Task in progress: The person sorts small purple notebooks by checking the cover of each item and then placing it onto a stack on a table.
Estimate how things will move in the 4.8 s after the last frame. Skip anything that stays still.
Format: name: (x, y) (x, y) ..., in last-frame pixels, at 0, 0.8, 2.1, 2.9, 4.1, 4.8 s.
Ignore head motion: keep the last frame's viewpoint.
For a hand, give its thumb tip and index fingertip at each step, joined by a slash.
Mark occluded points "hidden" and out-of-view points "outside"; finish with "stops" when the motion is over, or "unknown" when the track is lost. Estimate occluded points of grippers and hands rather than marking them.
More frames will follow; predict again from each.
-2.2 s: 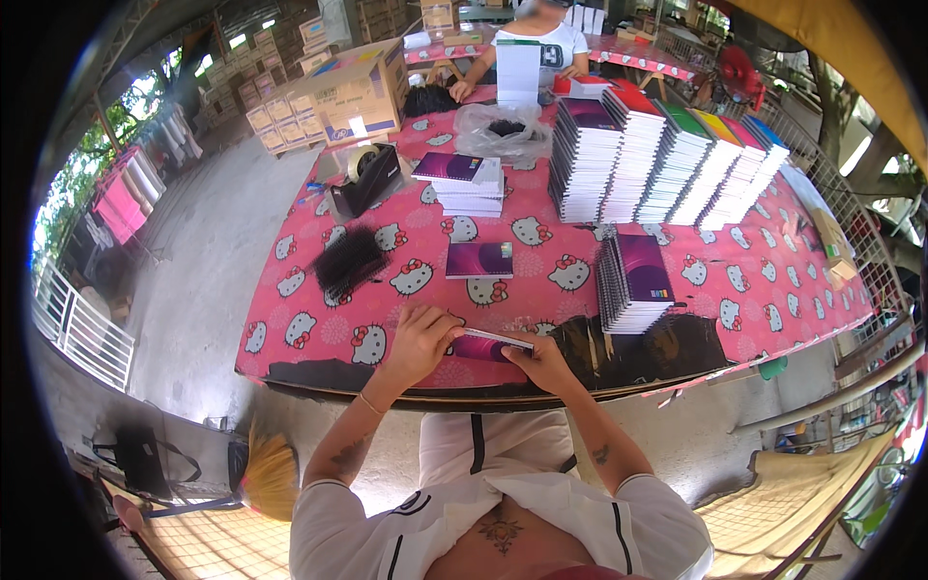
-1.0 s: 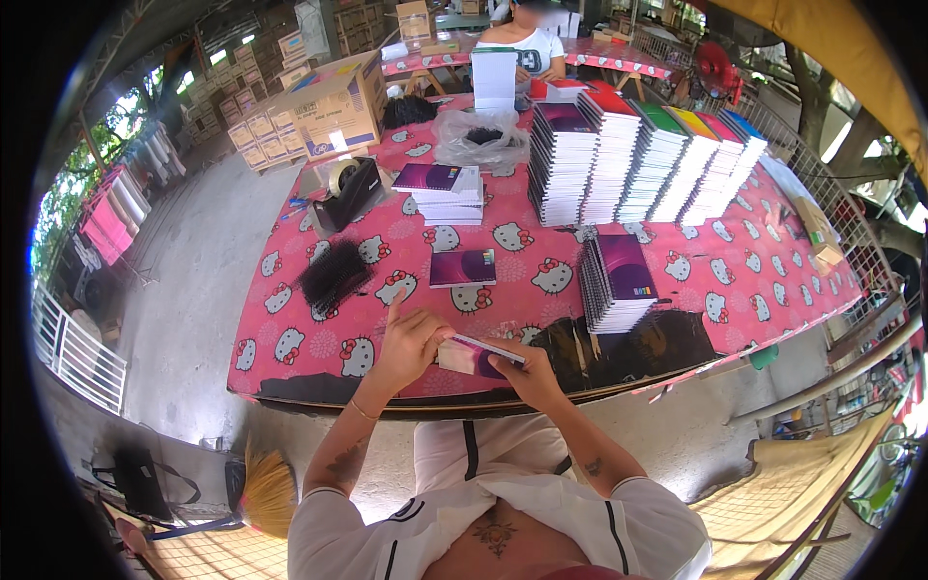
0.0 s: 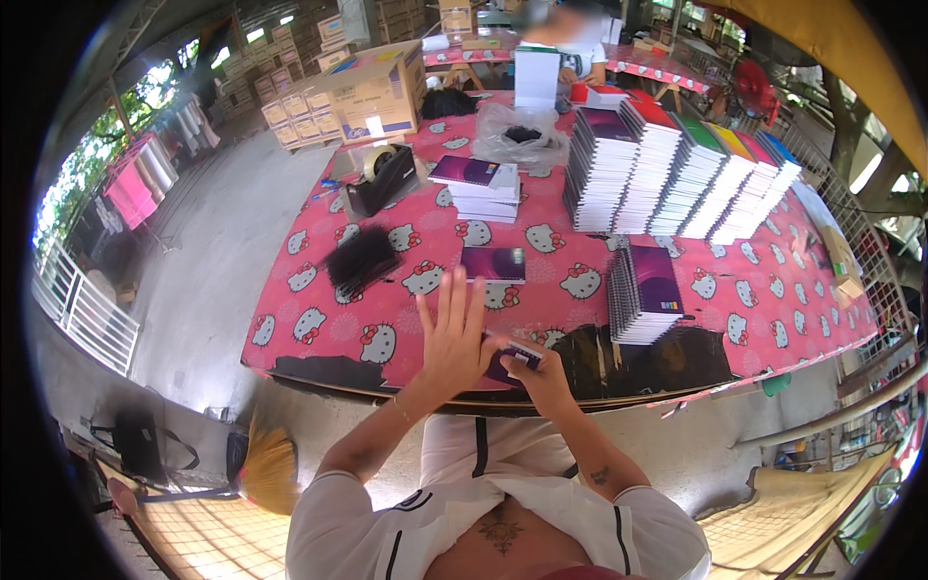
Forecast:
small purple notebook: (508, 360) (502, 349) (501, 346) (508, 352) (654, 275) (657, 276)
left hand: (513, 349)/(482, 296) (515, 375)/(503, 332) (526, 388)/(513, 332) (513, 348)/(511, 333) (619, 255)/(628, 237) (490, 271)/(498, 263)
right hand: (508, 355)/(503, 338) (507, 357)/(502, 340) (506, 355)/(502, 330) (538, 346)/(539, 340) (666, 281)/(679, 264) (515, 296)/(528, 273)

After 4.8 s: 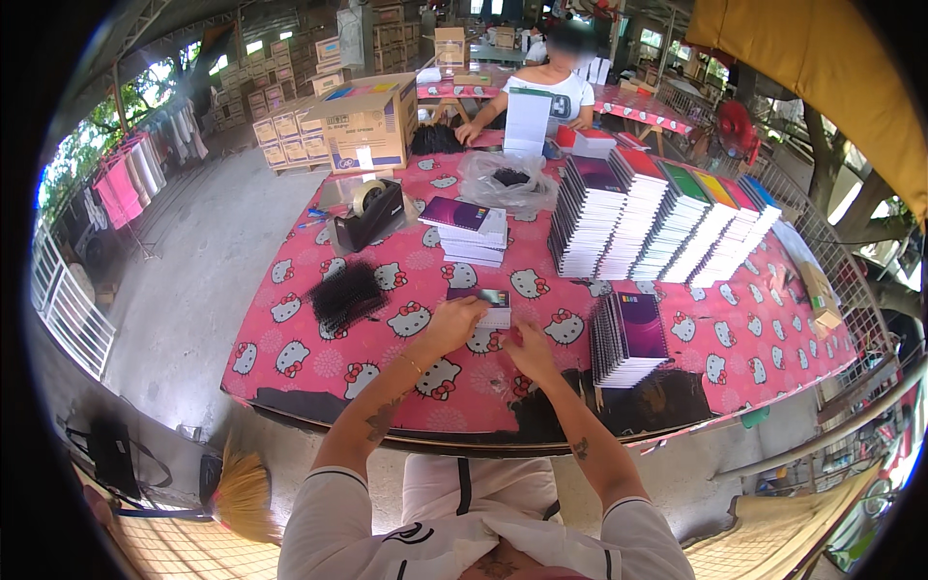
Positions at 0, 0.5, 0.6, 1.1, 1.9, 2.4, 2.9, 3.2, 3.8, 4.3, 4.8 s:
small purple notebook: (481, 306) (513, 358) (515, 362) (529, 362) (531, 362) (525, 358) (509, 373) (509, 371) (507, 377) (508, 375) (509, 392)
left hand: (476, 316)/(484, 307) (505, 348)/(505, 331) (497, 343)/(496, 320) (475, 326)/(481, 316) (511, 360)/(521, 346) (520, 366)/(523, 342) (379, 304)/(377, 292) (457, 360)/(461, 348) (468, 368)/(471, 355) (492, 381)/(481, 341) (504, 389)/(482, 340)
right hand: (500, 341)/(512, 318) (526, 357)/(529, 342) (535, 363)/(539, 349) (548, 365)/(553, 354) (545, 378)/(547, 351) (535, 366)/(536, 355) (520, 378)/(516, 365) (521, 377)/(515, 360) (519, 381)/(513, 365) (520, 377)/(515, 361) (514, 391)/(511, 373)

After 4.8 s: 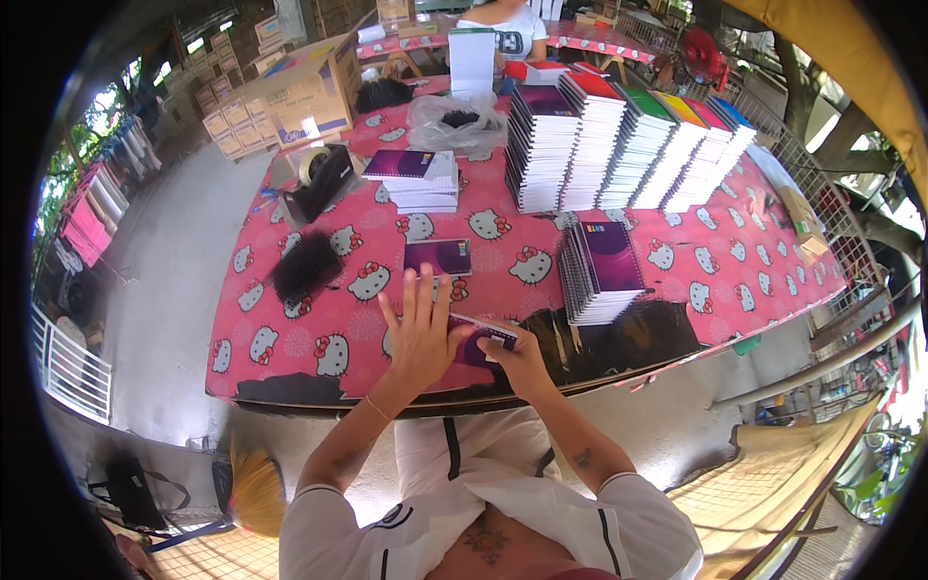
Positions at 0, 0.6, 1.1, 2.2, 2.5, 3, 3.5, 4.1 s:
small purple notebook: (478, 342) (477, 337) (472, 330) (472, 332) (482, 334) (479, 336) (625, 224) (610, 254)
left hand: (475, 339)/(443, 290) (486, 369)/(460, 318) (498, 375)/(477, 321) (481, 335)/(482, 310) (480, 330)/(479, 321) (481, 338)/(478, 323) (582, 243)/(599, 234) (531, 252)/(542, 237)
right hand: (484, 341)/(479, 321) (486, 342)/(480, 325) (482, 342)/(477, 319) (477, 338)/(474, 319) (493, 340)/(496, 315) (504, 329)/(510, 323) (627, 288)/(650, 254) (642, 304)/(673, 267)

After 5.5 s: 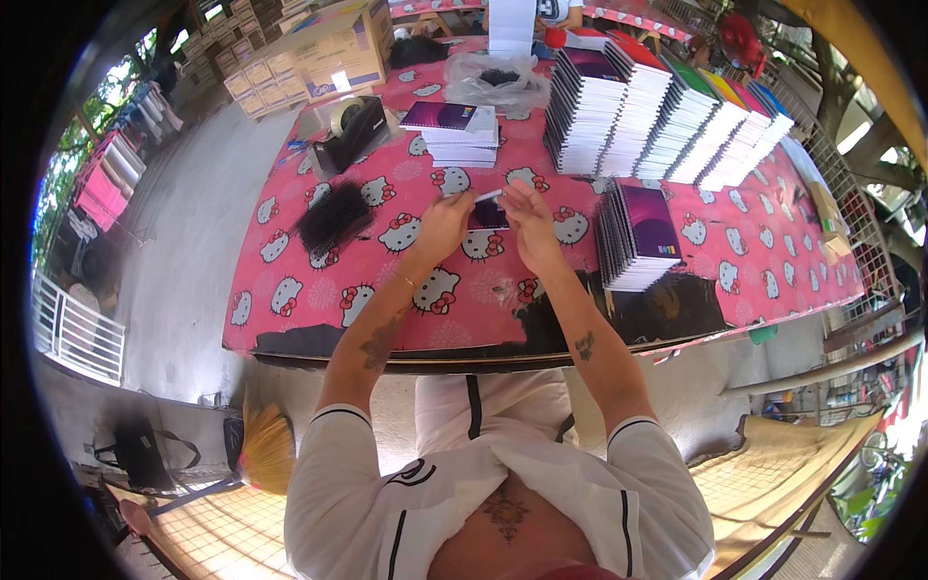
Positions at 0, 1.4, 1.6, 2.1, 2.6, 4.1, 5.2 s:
small purple notebook: (487, 209) (499, 274) (500, 274) (501, 274) (502, 274) (502, 273) (513, 289)
left hand: (474, 208)/(479, 194) (452, 265)/(453, 256) (453, 262)/(451, 253) (452, 259)/(449, 252) (454, 260)/(455, 250) (459, 259)/(460, 246) (497, 282)/(472, 231)
right hand: (510, 210)/(518, 181) (513, 276)/(505, 259) unknown

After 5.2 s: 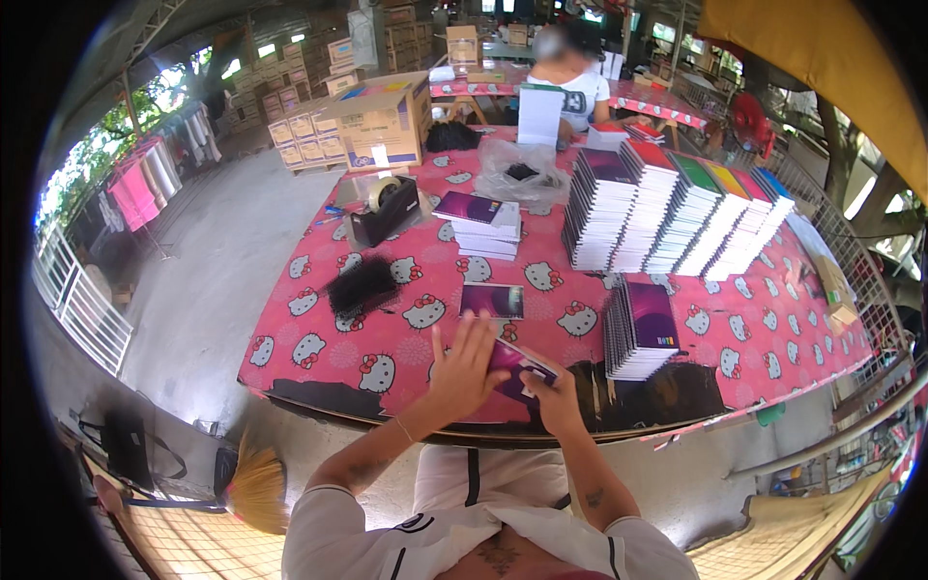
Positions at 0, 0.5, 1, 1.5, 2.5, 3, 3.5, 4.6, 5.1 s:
left hand: (505, 366)/(486, 318) (513, 380)/(494, 326) (516, 375)/(495, 322) (491, 359)/(491, 350) (500, 373)/(502, 356) (520, 383)/(509, 334) (538, 385)/(520, 329) (553, 399)/(545, 341) (534, 369)/(536, 357)
right hand: (520, 377)/(518, 354) (522, 379)/(520, 354) (517, 382)/(513, 363) (518, 373)/(508, 356) (519, 373)/(515, 362) (516, 381)/(513, 375) (523, 373)/(518, 363) (526, 375)/(521, 364) (527, 377)/(528, 359)

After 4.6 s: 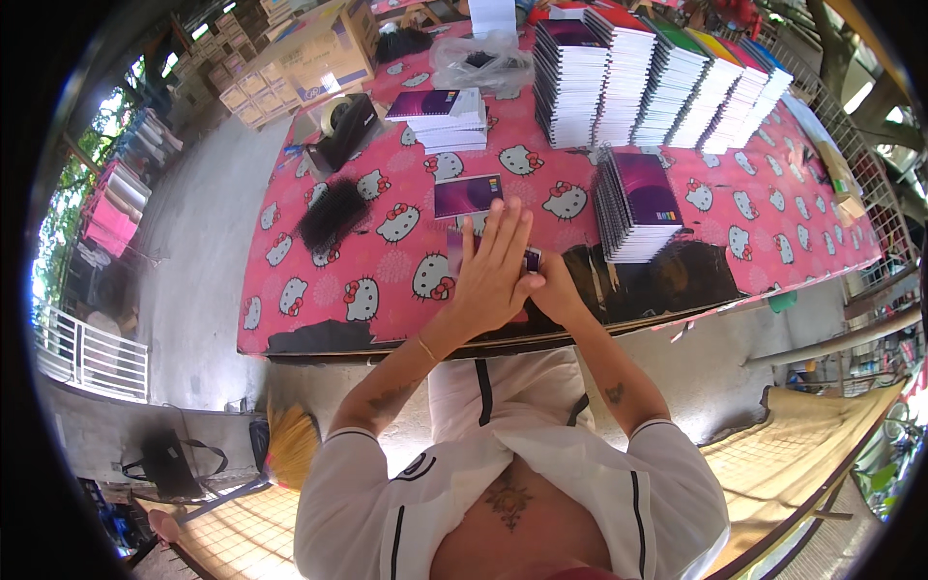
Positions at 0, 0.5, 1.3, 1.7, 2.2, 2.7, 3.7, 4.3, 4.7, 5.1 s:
small purple notebook: (494, 257) (507, 265) (515, 258) (653, 170) (651, 191) stops
small purple notebook: (468, 194) (468, 194) (468, 194) (468, 194) (472, 198) (491, 331) (490, 262) (486, 265) (492, 274) (497, 277)
left hand: (545, 295)/(526, 230) (521, 263)/(521, 250) (518, 259)/(519, 241) (640, 154)/(650, 133) (503, 172)/(493, 162) (474, 342)/(488, 304) (375, 228)/(373, 218) (436, 256)/(433, 247) (467, 267)/(457, 234) (493, 279)/(459, 228)
right hand: (514, 271)/(506, 259) (517, 273)/(515, 253) (544, 252)/(550, 232) (666, 192)/(679, 156) (697, 219)/(710, 192) (506, 344)/(487, 309) (503, 264)/(498, 249) (503, 269)/(494, 252) (512, 276)/(508, 260) (508, 273)/(505, 255)

